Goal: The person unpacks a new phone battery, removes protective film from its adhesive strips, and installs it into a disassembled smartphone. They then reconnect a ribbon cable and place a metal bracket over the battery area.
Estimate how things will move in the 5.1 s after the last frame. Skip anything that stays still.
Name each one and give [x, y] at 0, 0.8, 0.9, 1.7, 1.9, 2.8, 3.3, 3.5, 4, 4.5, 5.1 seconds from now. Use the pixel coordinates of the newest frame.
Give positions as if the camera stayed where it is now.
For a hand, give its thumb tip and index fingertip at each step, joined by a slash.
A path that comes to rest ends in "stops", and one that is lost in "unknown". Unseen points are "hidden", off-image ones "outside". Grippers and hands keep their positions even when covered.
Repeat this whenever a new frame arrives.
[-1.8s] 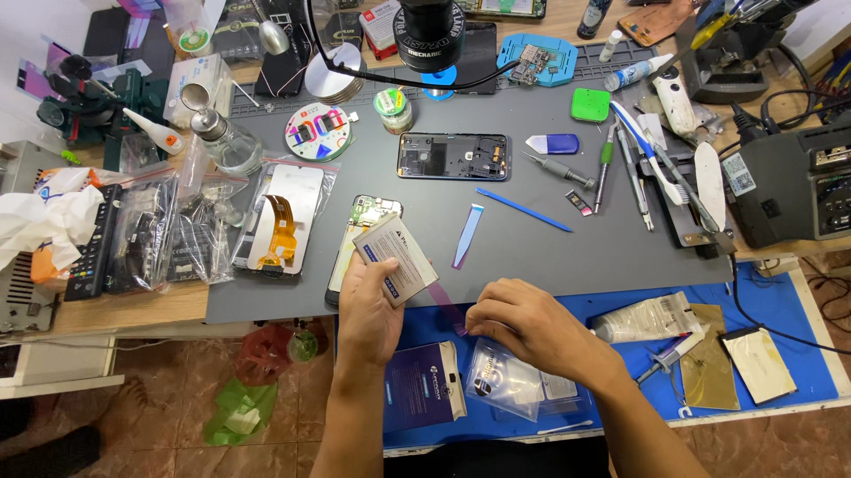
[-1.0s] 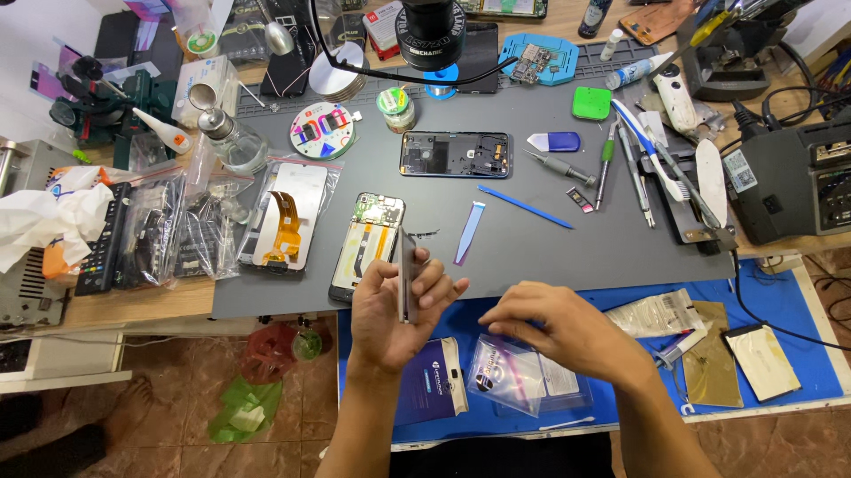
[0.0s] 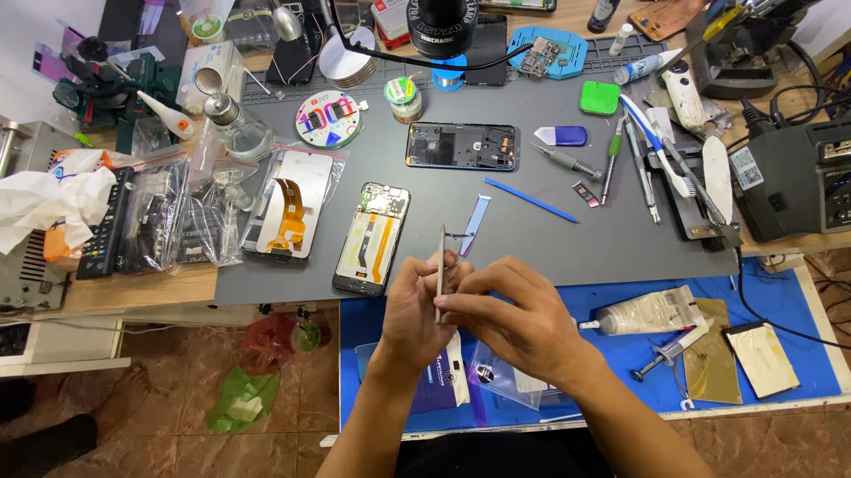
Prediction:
silver phone battery: [440, 274] [452, 284] [455, 283] [444, 321] [419, 314] [370, 234] [366, 246] stops
left hand: [432, 268]/[448, 261] [451, 266]/[443, 245] [483, 281]/[451, 247] [424, 298]/[457, 294] [394, 290]/[433, 287] [351, 300]/[304, 275] [383, 298]/[319, 272] [382, 297]/[323, 270] [384, 296]/[337, 266] [383, 296]/[339, 260] [390, 286]/[339, 258]
right hand: [450, 310]/[439, 300] [464, 313]/[463, 285] [469, 311]/[464, 288] [480, 286]/[471, 277] [451, 295]/[447, 261] [398, 211]/[403, 204] [383, 219]/[386, 212] [384, 222]/[387, 215] [388, 226]/[392, 219] [388, 228]/[392, 230] [412, 247]/[408, 235]

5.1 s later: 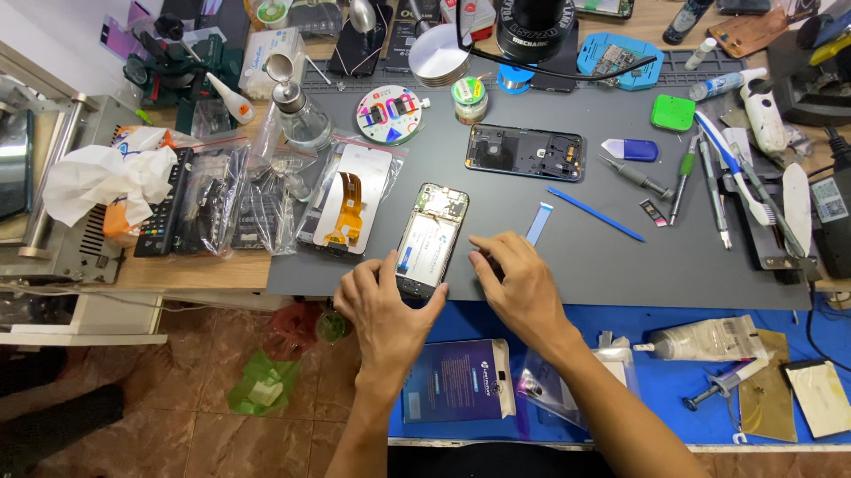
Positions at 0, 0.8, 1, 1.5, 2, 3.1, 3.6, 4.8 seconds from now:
silver phone battery: [427, 248] [523, 286] [541, 287] [548, 288] [542, 288] [536, 297] [537, 308] [534, 295]
open smartphone body with exposed circuit board: [431, 240] [518, 266] [536, 268] [545, 268] [540, 271] [524, 278] [528, 279] [518, 278]
left hand: [444, 289]/[393, 256] [514, 266]/[520, 242] [532, 267]/[542, 244] [540, 265]/[553, 248] [540, 266]/[549, 250] [527, 270]/[534, 256] [531, 283]/[537, 257] [519, 272]/[523, 253]
right hand: [474, 253]/[469, 240] [556, 267]/[529, 273] [565, 264]/[549, 280] [571, 267]/[553, 274] [563, 267]/[549, 285] [561, 262]/[550, 252] [536, 277]/[531, 284] [563, 256]/[554, 243]

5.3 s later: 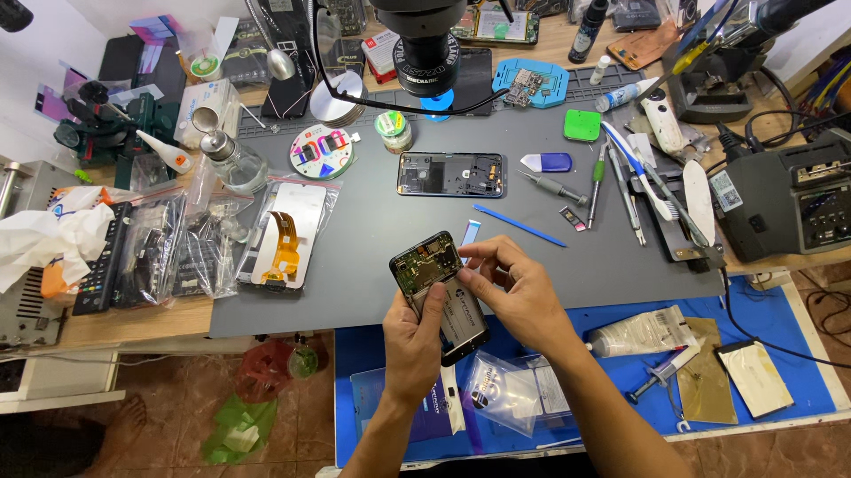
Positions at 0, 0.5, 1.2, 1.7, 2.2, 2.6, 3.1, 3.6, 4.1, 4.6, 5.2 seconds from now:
silver phone battery: [455, 315] [456, 314] [455, 316] [445, 306] [444, 314] [445, 315] [449, 315] [451, 314] [453, 326] [449, 331] [447, 333]
open smartphone body with exposed circuit board: [443, 296] [441, 296] [439, 297] [428, 292] [424, 293] [424, 296] [429, 299] [431, 299] [435, 307] stops
left hand: [438, 288]/[443, 273] [443, 291]/[446, 275] [439, 290]/[444, 280] [428, 289]/[429, 268] [433, 299]/[427, 273] [431, 303]/[425, 278] [438, 308]/[432, 282] [439, 311]/[433, 285] [444, 316]/[442, 293] [435, 310]/[442, 297] [437, 311]/[442, 301]
right hand: [462, 272]/[455, 254] [461, 271]/[456, 255] [460, 274]/[455, 257] [462, 275]/[463, 246] [449, 285]/[447, 280] [452, 284]/[448, 278] [453, 282]/[453, 285] [451, 281]/[453, 286] [456, 289]/[460, 266] [454, 288]/[457, 284] [451, 290]/[444, 282]

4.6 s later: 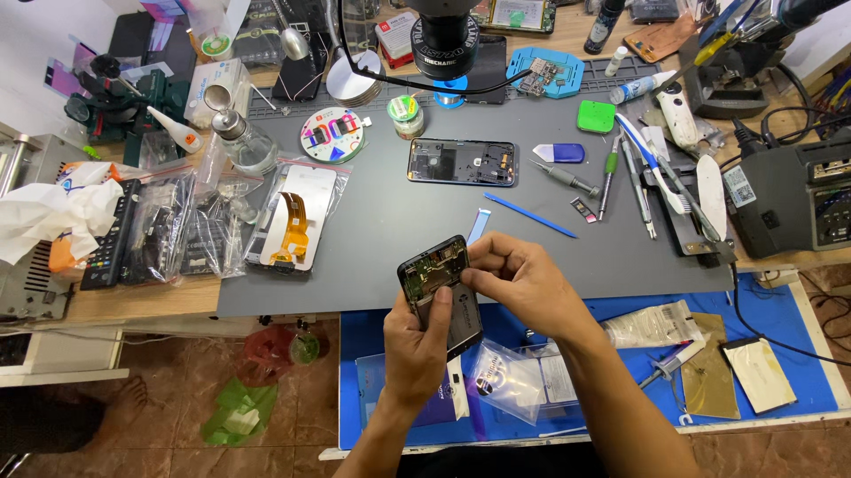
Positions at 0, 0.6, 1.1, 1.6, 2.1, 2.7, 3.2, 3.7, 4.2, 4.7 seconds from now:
left hand: [444, 294]/[451, 282] [446, 295]/[451, 287] [442, 289]/[442, 277] [450, 301]/[443, 287] [436, 287]/[441, 276] [446, 289]/[447, 281] [439, 280]/[441, 265] [447, 281]/[454, 272] [458, 278]/[469, 279] [453, 283]/[463, 278]
right hand: [463, 273]/[467, 269] [460, 275]/[454, 267] [462, 281]/[447, 256] [460, 281]/[448, 268] [459, 274]/[442, 254] [455, 270]/[444, 258] [442, 271]/[437, 253] [467, 270]/[455, 252] [471, 270]/[456, 249] [466, 276]/[455, 256]

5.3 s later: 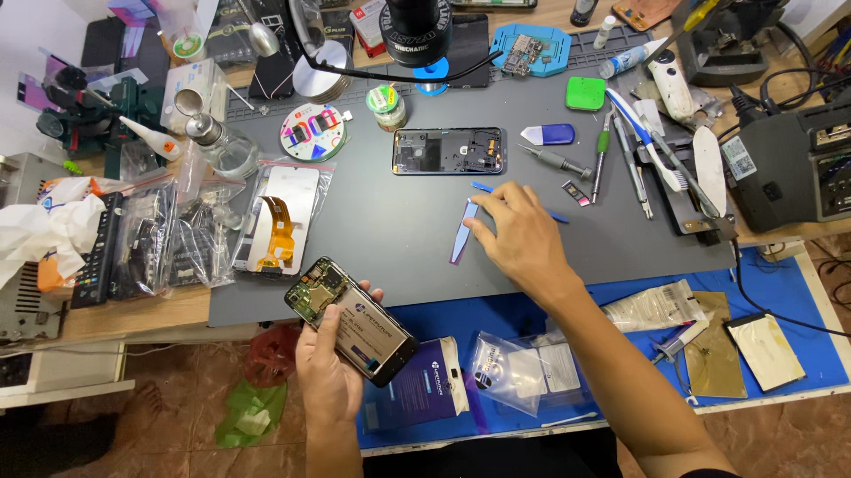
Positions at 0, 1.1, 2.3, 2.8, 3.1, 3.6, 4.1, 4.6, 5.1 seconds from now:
silver phone battery: [364, 331] [368, 325] [380, 328] [373, 331] [355, 336] [350, 347] [456, 249] [488, 240] [489, 241]
open smartphone body with exposed circuit board: [351, 321] [354, 316] [365, 316] [361, 321] [340, 329] [334, 339] [440, 245] [479, 239] [479, 239]
light blue film strip: [464, 231] [450, 245] hidden [452, 253] [422, 254] [307, 150] stops
left hand: [331, 306]/[338, 281] [334, 301]/[345, 279] [347, 302]/[355, 276] [342, 307]/[349, 282] [317, 316]/[322, 287] [306, 327]/[313, 300] [444, 268]/[451, 231] [378, 228]/[390, 216] [374, 213]/[383, 201]
right hand: [468, 225]/[473, 203] [466, 258]/[464, 243] [472, 246]/[465, 258] [476, 255]/[460, 251] [411, 253]/[414, 252] [339, 174]/[338, 168] [455, 288]/[451, 221] [491, 275]/[487, 219] [462, 168]/[480, 137]

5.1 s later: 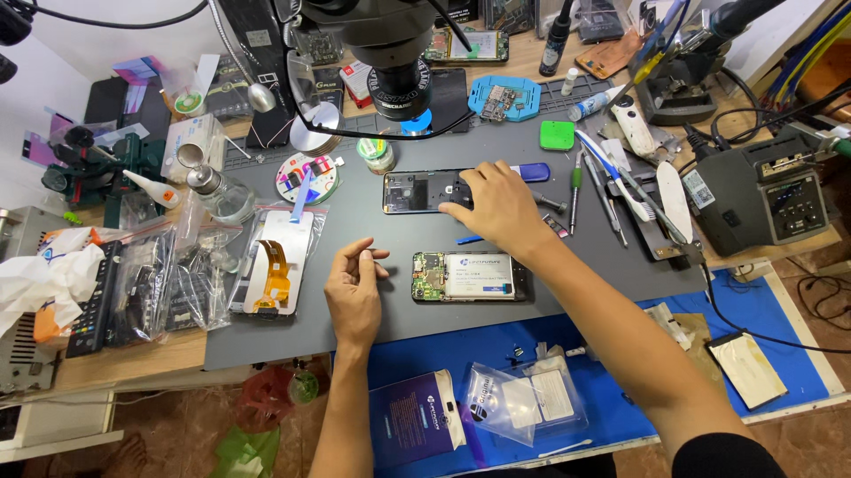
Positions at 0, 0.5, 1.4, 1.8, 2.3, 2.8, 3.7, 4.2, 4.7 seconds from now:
black cover bracket: [456, 191] [454, 195] [441, 243] [417, 272] [430, 273] stops
left hand: [365, 253]/[373, 241] [365, 254]/[373, 242] [463, 284]/[420, 233] [430, 302]/[409, 243] [431, 304]/[425, 237] [419, 307]/[392, 233] [390, 291]/[415, 281] [393, 288]/[415, 279] [394, 273]/[416, 270]
right hand: [447, 207]/[463, 178] [445, 205]/[467, 188] [472, 242]/[472, 260] [464, 292]/[465, 251] [468, 303]/[463, 244] [447, 295]/[435, 241] [437, 300]/[428, 257] [436, 301]/[427, 255] [440, 263]/[433, 256]

